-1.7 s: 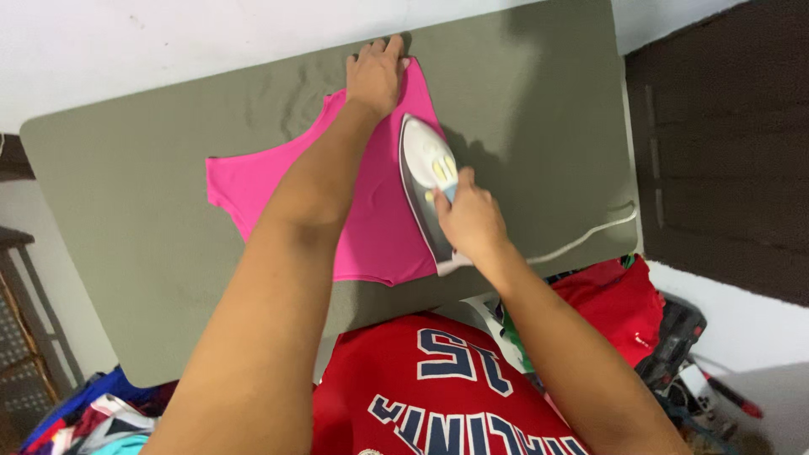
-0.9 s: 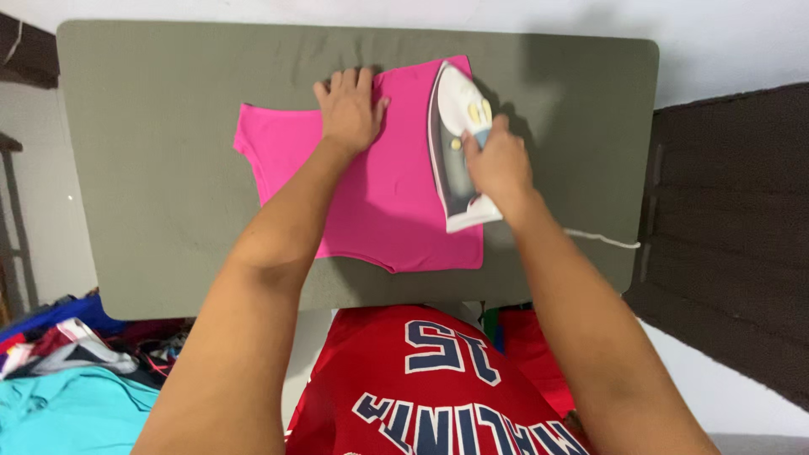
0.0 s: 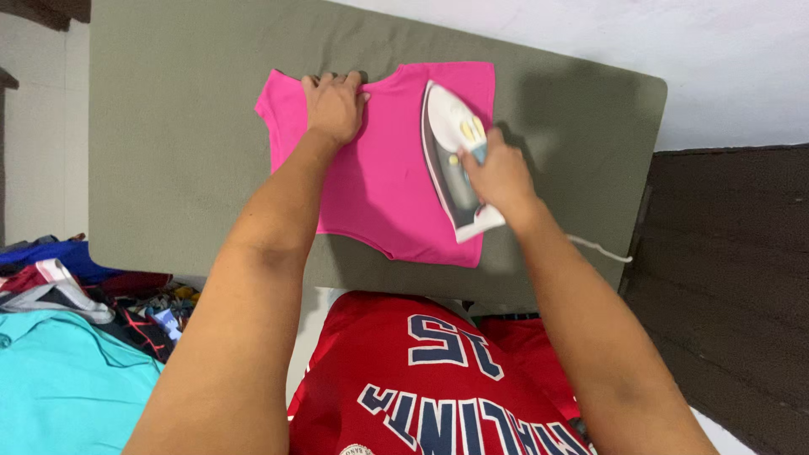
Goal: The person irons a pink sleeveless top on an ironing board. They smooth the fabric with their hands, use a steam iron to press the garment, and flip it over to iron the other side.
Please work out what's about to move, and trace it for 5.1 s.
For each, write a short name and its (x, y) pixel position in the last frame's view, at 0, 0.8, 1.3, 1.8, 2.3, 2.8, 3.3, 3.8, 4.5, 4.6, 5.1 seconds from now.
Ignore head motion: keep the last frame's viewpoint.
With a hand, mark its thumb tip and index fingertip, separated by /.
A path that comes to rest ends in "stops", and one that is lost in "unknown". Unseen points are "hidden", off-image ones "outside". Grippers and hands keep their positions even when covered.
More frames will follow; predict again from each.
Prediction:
white and grey steam iron: (459, 159) (441, 182) (446, 224) (382, 196) (428, 236) (346, 197) (398, 204) (358, 141) (423, 120) (451, 110) (464, 98)
left hand: (367, 96)/(359, 89) (307, 110)/(273, 90) (278, 160)/(263, 164) (290, 172)/(262, 154) (276, 217)/(247, 187) (267, 211)/(247, 186) (277, 110)/(252, 100) (285, 87)/(272, 84) (284, 87)/(277, 86) (282, 87)/(273, 86) (274, 85)/(268, 84)
right hand: (461, 149)/(487, 142) (451, 176)/(473, 162) (460, 222)/(478, 207) (391, 186)/(413, 166) (440, 229)/(460, 207) (355, 185)/(372, 161) (416, 202)/(440, 186) (372, 142)/(390, 119) (458, 126)/(462, 96) (487, 117)/(489, 87) (502, 98)/(505, 78)

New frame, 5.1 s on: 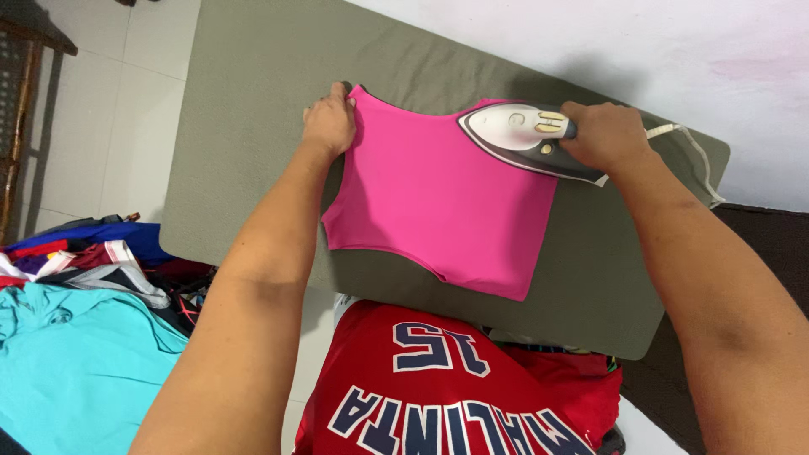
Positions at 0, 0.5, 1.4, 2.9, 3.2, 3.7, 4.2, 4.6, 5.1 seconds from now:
white and grey steam iron: (533, 138) (594, 171) (629, 199) (592, 215) stops
pink sleeveless top: (442, 192) (442, 192) (442, 192) (387, 197) (381, 191) (405, 205) (415, 313) (396, 202) (389, 190)
left hand: (350, 99)/(343, 97) (345, 107)/(328, 95) (320, 340)/(309, 346) (271, 238)/(278, 224) (262, 234)/(267, 224) (239, 221)/(240, 213) (218, 255)/(213, 252) (281, 111)/(276, 92) (282, 209)/(254, 207)
right hand: (564, 142)/(569, 123) (620, 192)/(636, 174) (609, 235)/(640, 216) (454, 288)/(458, 275) (465, 281)/(465, 272) (529, 267)/(526, 265) (600, 301)/(599, 299) (526, 149)/(535, 133) (444, 282)/(461, 285)

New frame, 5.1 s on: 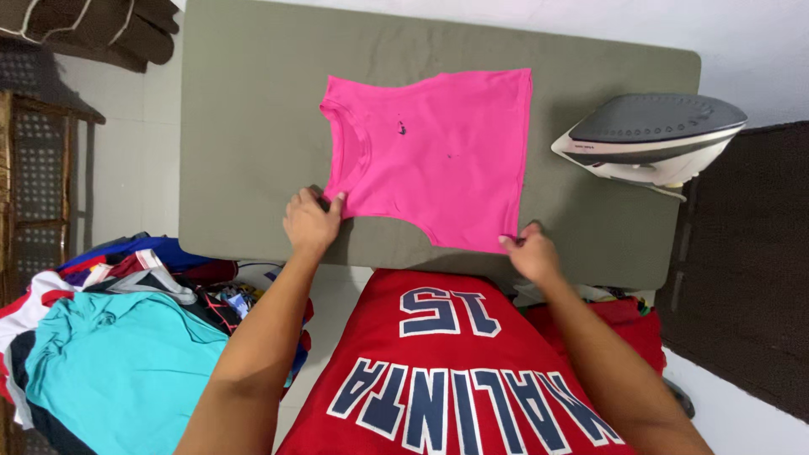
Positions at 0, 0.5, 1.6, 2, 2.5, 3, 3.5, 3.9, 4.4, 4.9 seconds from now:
white and grey steam iron: (650, 142) (650, 142) (650, 142) (650, 142) (650, 142) (643, 114) (470, 149) (393, 190) (426, 206) (397, 197)
pink sleeveless top: (434, 157) (427, 156) (415, 141) stops
left hand: (340, 196)/(316, 199) (322, 187)/(306, 187) (378, 132)/(350, 96) (489, 126)/(497, 88) (466, 160)/(471, 122) (452, 254)/(460, 221) (450, 271)/(465, 250) (308, 197)/(292, 199) (309, 193)/(302, 193) (318, 193)/(307, 192)
right hand: (504, 240)/(522, 241) (504, 238)/(517, 227) (487, 205)/(502, 169) (490, 200)/(506, 164) (545, 211)/(554, 198) (625, 161)/(655, 142) (492, 153)/(503, 130) (394, 188)/(413, 168) (432, 207)/(445, 182) (401, 196)/(416, 179)

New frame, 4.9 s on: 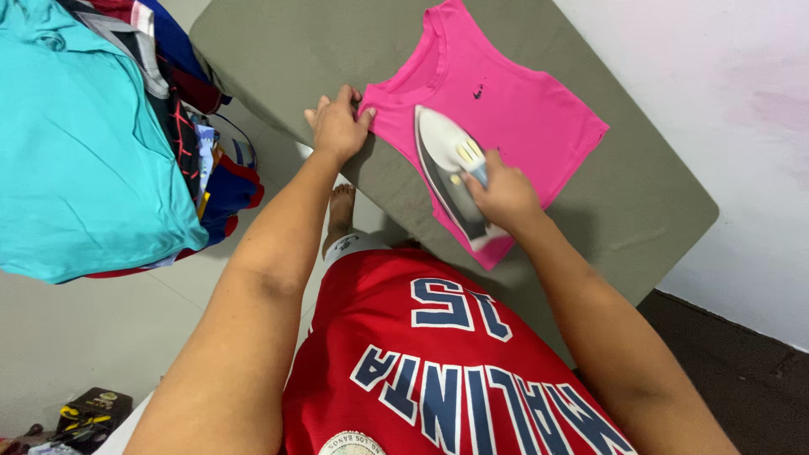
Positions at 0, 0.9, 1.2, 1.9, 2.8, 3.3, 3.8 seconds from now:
white and grey steam iron: (456, 173) (470, 179) (468, 180) (421, 134) (449, 152) (499, 186) (482, 143)
left hand: (372, 114)/(359, 104) (357, 104)/(349, 100) (369, 115)/(357, 108) (366, 127)/(356, 113) (379, 120)/(378, 104) (420, 62)/(410, 50) (441, 44)/(434, 36)
right hand: (466, 175)/(484, 169) (483, 187)/(500, 172) (479, 188)/(495, 173) (429, 136)/(449, 117) (456, 156)/(478, 147) (513, 194)/(531, 195) (491, 146)/(511, 143)

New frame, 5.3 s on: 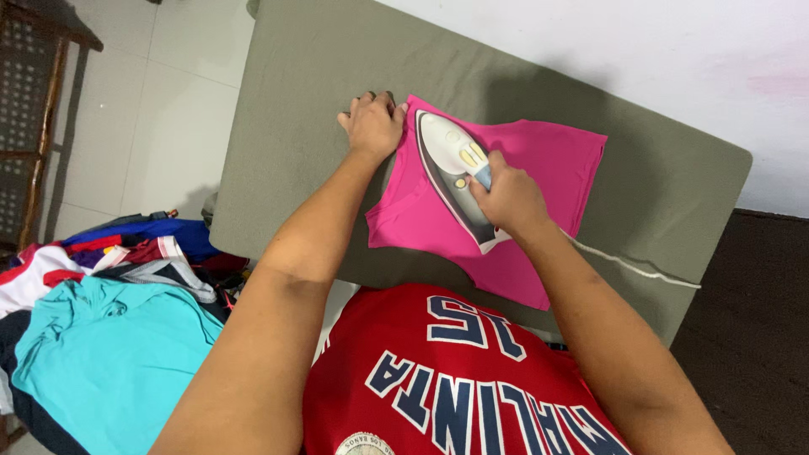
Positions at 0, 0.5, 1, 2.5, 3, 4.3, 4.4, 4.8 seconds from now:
white and grey steam iron: (459, 174) (479, 203) (492, 209) (504, 248) (505, 245) (510, 245) (515, 246) (530, 221)
left hand: (403, 108)/(390, 110) (399, 109)/(395, 101) (417, 146)/(415, 106) (503, 144)/(507, 129) (497, 151)/(494, 138) (553, 154)/(569, 151) (551, 152)/(570, 152) (525, 152)/(533, 126)
right hand: (469, 178)/(490, 167) (490, 211)/(512, 199) (500, 215)/(520, 212) (508, 259)/(524, 263) (508, 257)/(523, 260) (511, 256)/(523, 264) (515, 255)/(527, 264) (532, 222)/(547, 234)

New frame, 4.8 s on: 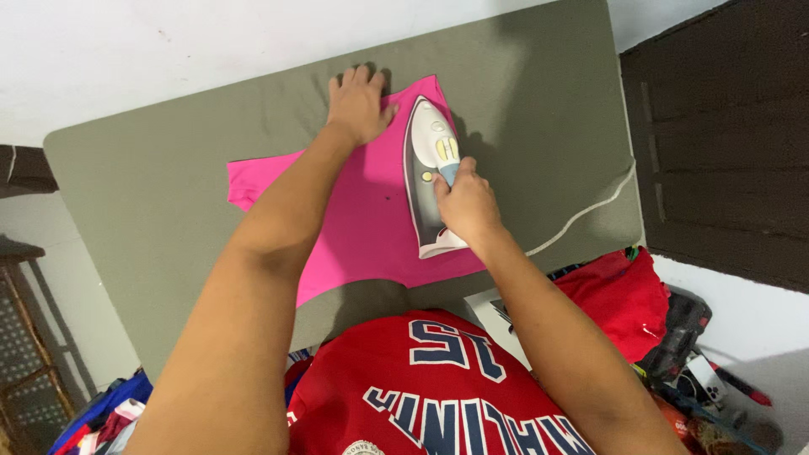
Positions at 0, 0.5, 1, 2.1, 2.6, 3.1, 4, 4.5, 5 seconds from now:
white and grey steam iron: (435, 174) (440, 144) (444, 155) (465, 108) (451, 100) (464, 117) (538, 28) (485, 88) (380, 178)
left hand: (394, 108)/(381, 79) (374, 95)/(368, 82) (388, 148)/(366, 109) (474, 256)/(481, 231) (433, 233)/(431, 215) (455, 237)/(455, 218) (490, 145)/(483, 141) (518, 162)/(513, 144) (454, 279)/(454, 254)
right hand: (436, 175)/(461, 171) (442, 139)/(464, 139) (441, 149)/(466, 135) (487, 94)/(471, 73) (473, 85)/(455, 63) (492, 106)/(466, 85) (583, 16)/outside (524, 78)/(512, 44) (398, 166)/(379, 141)

